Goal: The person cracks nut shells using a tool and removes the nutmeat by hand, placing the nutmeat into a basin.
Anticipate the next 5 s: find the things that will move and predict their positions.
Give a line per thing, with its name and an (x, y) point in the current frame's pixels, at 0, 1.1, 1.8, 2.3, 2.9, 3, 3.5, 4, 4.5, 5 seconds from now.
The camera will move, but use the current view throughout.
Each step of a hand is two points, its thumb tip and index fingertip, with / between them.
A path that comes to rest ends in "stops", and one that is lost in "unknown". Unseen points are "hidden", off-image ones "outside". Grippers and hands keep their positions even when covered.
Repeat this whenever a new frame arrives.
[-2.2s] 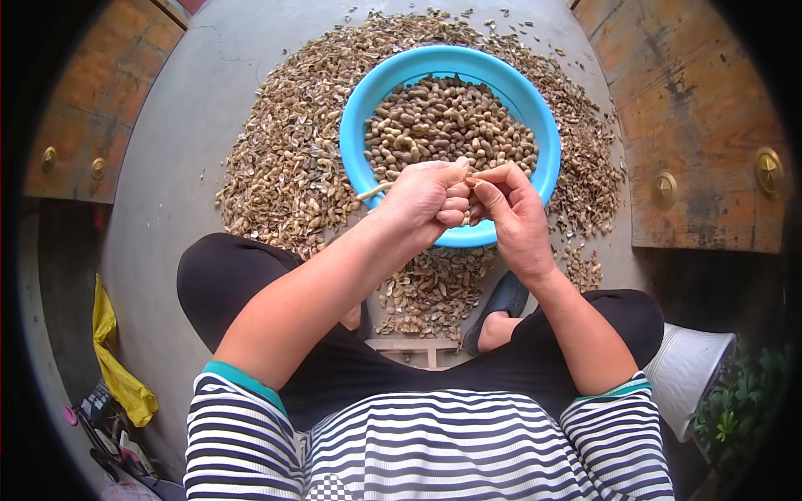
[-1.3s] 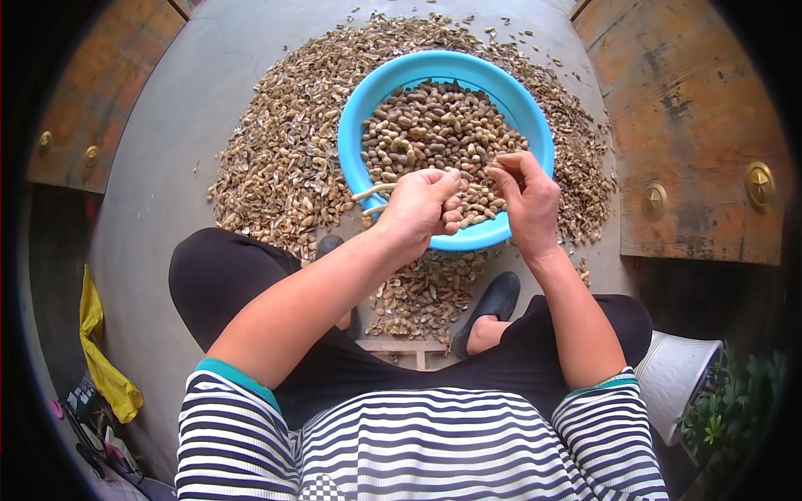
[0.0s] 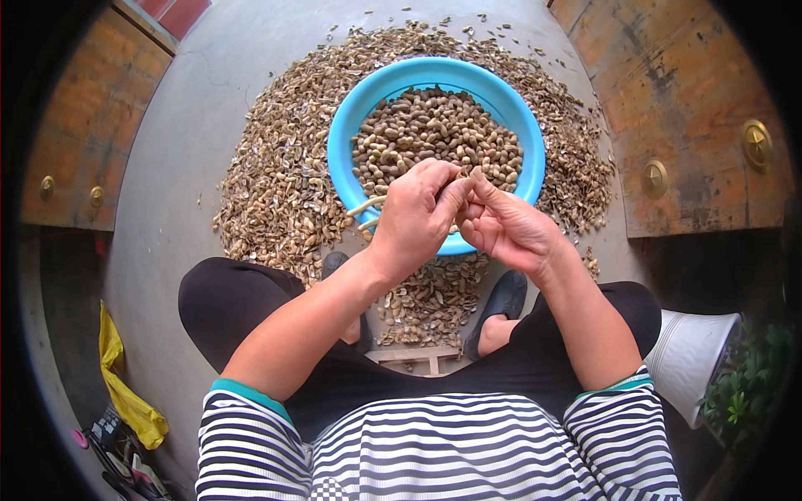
peanut pod: (469, 177) (455, 184) (453, 188) (451, 207) (451, 233) (446, 258) hidden hidden hidden hidden
left hand: (466, 185)/(462, 182) (452, 179)/(460, 203) (447, 182)/(460, 201) (435, 167)/(448, 189) (427, 202)/(418, 217) (428, 235)/(423, 239) (427, 287)/(431, 281) (422, 309)/(429, 297) (419, 305)/(423, 294) (396, 237)/(400, 225)
right hand: (484, 175)/(459, 185) (466, 181)/(454, 191) (459, 188)/(453, 197) (459, 199)/(455, 201) (455, 235)/(448, 234) (448, 252)/(442, 251) (449, 231)/(446, 228) (425, 226)/(410, 220) (457, 222)/(453, 221) (466, 185)/(461, 178)

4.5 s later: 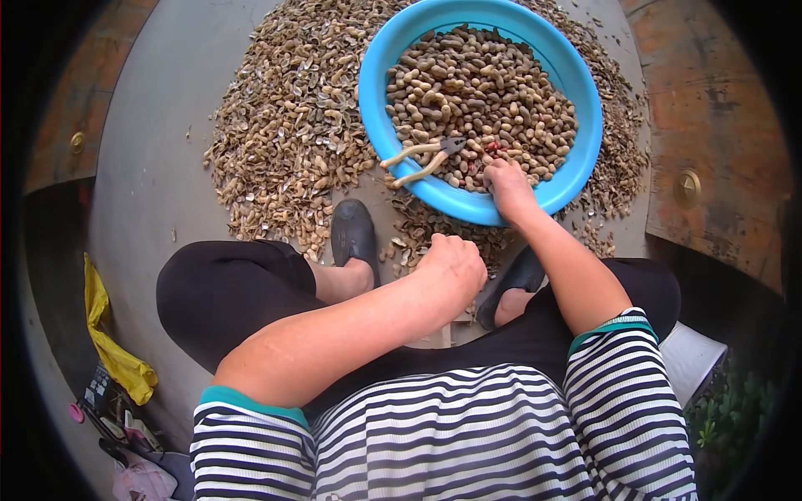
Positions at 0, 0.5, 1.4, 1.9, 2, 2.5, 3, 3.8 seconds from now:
pliers with cream handles: (429, 157) (437, 155) (536, 141) (564, 175) (557, 189) (557, 199) (577, 208) (578, 206)
peanut pod: hidden (515, 150) (571, 143) (573, 146) (574, 146) (582, 141) (589, 143) (582, 149)
left hand: (454, 281)/(459, 269) (432, 195)/(437, 182) (485, 153)/(471, 161) (475, 206)/(496, 172) (465, 212)/(496, 175) (466, 209)/(490, 181) (474, 200)/(505, 171) (465, 197)/(501, 169)
right hand: (493, 184)/(489, 181) (521, 152)/(514, 141) (589, 147)/(571, 134) (579, 159)/(571, 144) (578, 159)/(571, 143) (586, 153)/(578, 130) (607, 144)/(586, 143) (593, 147)/(573, 155)

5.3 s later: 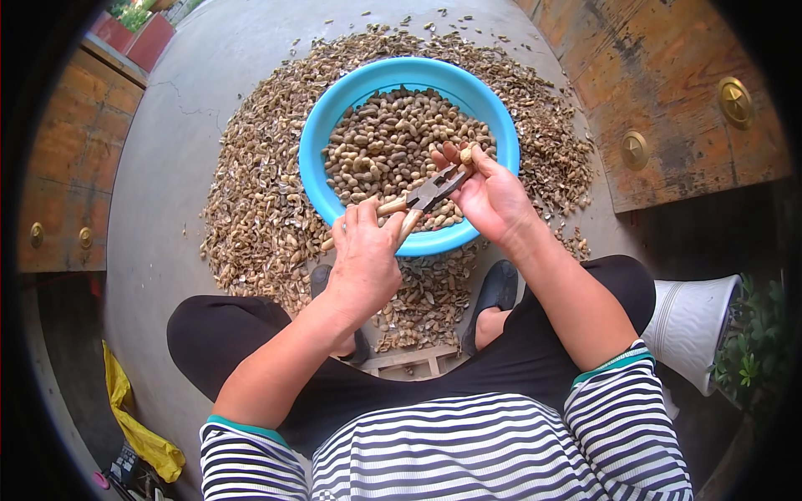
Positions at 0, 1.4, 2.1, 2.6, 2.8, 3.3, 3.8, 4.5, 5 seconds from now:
pliers with cream handles: (411, 205) (417, 230) (375, 212) (339, 223) stops
peanut pod: (466, 157) (472, 177) (450, 178) (427, 177) (424, 169) (425, 174) (428, 176) (420, 178) (420, 177)
peanut pod: hidden (473, 192) (454, 194) (447, 198) (444, 200) (436, 205) stops
left hand: (384, 247)/(408, 214) (392, 261)/(413, 231) (365, 232)/(363, 221) (430, 183)/(431, 174) (419, 176)/(421, 169) (425, 185)/(425, 178) (426, 184)/(428, 183) (410, 163)/(428, 175) (415, 169)/(426, 183)
right hand: (479, 147)/(459, 146) (476, 167)/(468, 167) (457, 168)/(448, 174) (437, 178)/(422, 180) (434, 179)/(419, 184) (443, 163)/(422, 180) (436, 165)/(422, 179) (433, 176)/(419, 176) (431, 174)/(420, 180)

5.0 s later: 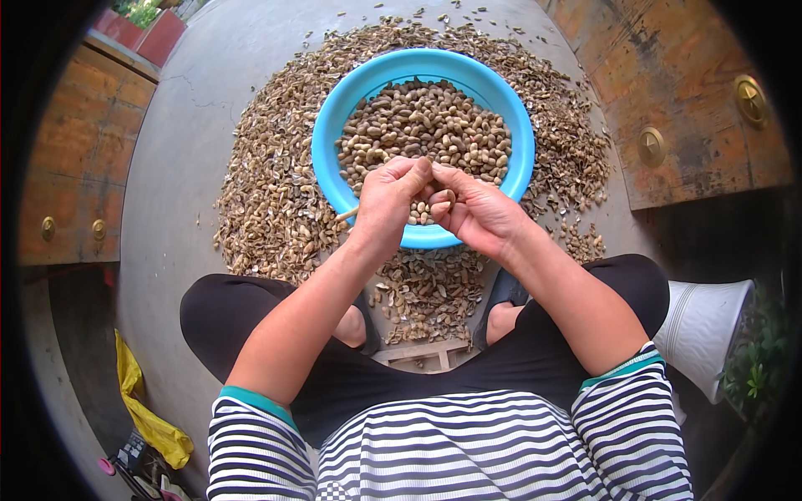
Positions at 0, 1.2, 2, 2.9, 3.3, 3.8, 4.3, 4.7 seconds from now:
peanut pod: (431, 169) (429, 172) (414, 155) (408, 150) (409, 153) (421, 159) (435, 170) (422, 188)
left hand: (426, 161)/(438, 175) (420, 159)/(435, 174) (412, 162)/(404, 153) (405, 150)/(396, 158) (398, 130)/(424, 162) (415, 141)/(434, 163) (434, 156)/(439, 168) (420, 155)/(427, 181)
right hand: (442, 166)/(431, 172) (431, 178)/(423, 174) (432, 186)/(430, 182) (430, 194)/(426, 189) (414, 276)/(414, 257) (442, 171)/(423, 180) (438, 173)/(430, 185) (433, 178)/(426, 192)

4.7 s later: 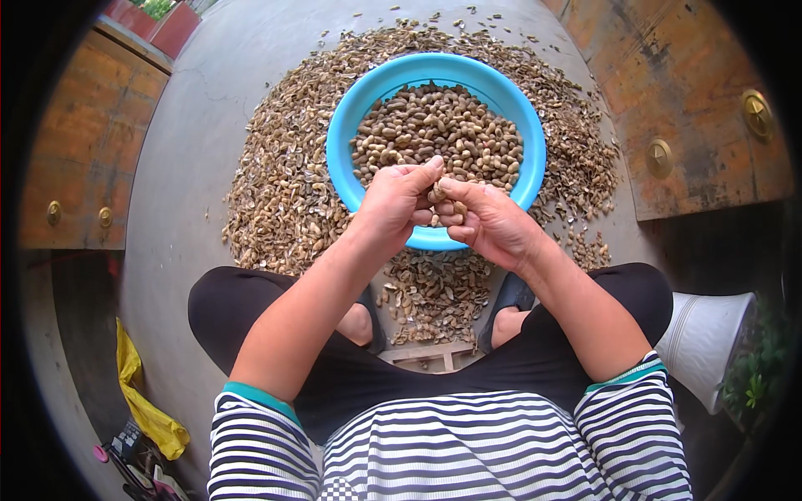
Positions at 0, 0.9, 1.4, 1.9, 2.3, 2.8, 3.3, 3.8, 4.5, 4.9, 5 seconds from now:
peanut pod: (437, 189) (464, 167) (446, 169) (443, 174) (440, 176) (471, 159) (440, 170) (437, 175) (437, 178) (447, 174) (448, 172)
left hand: (437, 157)/(442, 183) (433, 241)/(428, 239) (433, 177)/(436, 163) (434, 180)/(430, 183) (435, 185)/(429, 191) (438, 238)/(439, 226) (435, 178)/(438, 171) (432, 180)/(439, 176) (432, 184)/(437, 181) (436, 183)/(439, 181) (423, 179)/(429, 176)
right hand: (449, 180)/(442, 193) (463, 177)/(476, 166) (455, 177)/(450, 174) (453, 174)/(444, 181) (455, 171)/(444, 179) (471, 166)/(476, 161) (445, 173)/(438, 177) (440, 183)/(436, 185) (440, 185)/(441, 189) (440, 187)/(436, 194) (445, 181)/(438, 189)

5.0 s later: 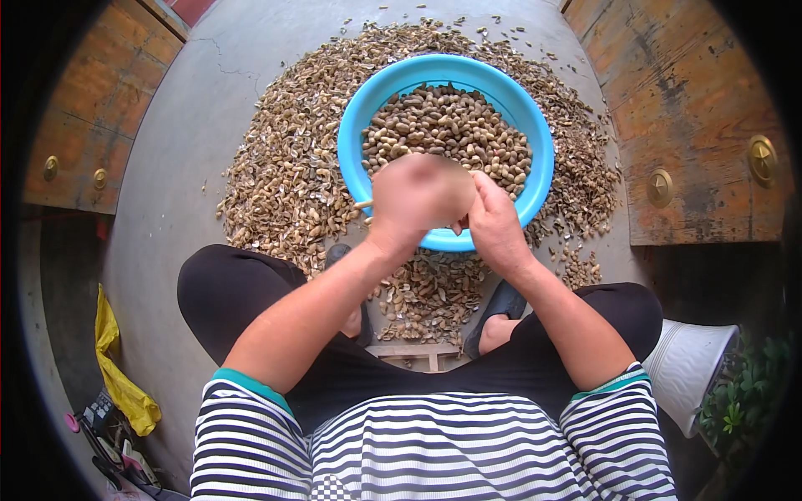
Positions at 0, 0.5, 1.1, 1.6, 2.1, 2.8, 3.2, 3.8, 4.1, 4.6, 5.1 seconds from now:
peanut pod: (465, 175) (470, 166) (461, 175) (466, 180) (458, 184) (491, 162) (492, 163) hidden hidden hidden hidden
peanut pod: hidden hidden hidden hidden hidden hidden hidden hidden (462, 217) (462, 192) (463, 186)
left hand: (440, 178)/(446, 176) (439, 234)/(446, 234) (456, 178)/(460, 174) (454, 184)/(462, 181) (458, 187)/(457, 188) (448, 225)/(443, 229) (451, 260)/(448, 260) (425, 221)/(425, 221) (452, 216)/(454, 209) (457, 196)/(459, 185) (465, 197)/(465, 180)
right hand: (461, 183)/(452, 190) (481, 167)/(464, 169) (468, 179)/(452, 180) (466, 184)/(456, 193) (461, 185)/(449, 198) (491, 168)/(500, 167) (489, 169)/(501, 169) (445, 247)/(437, 252) (481, 181)/(442, 191) (480, 187)/(461, 189) (484, 189)/(464, 188)

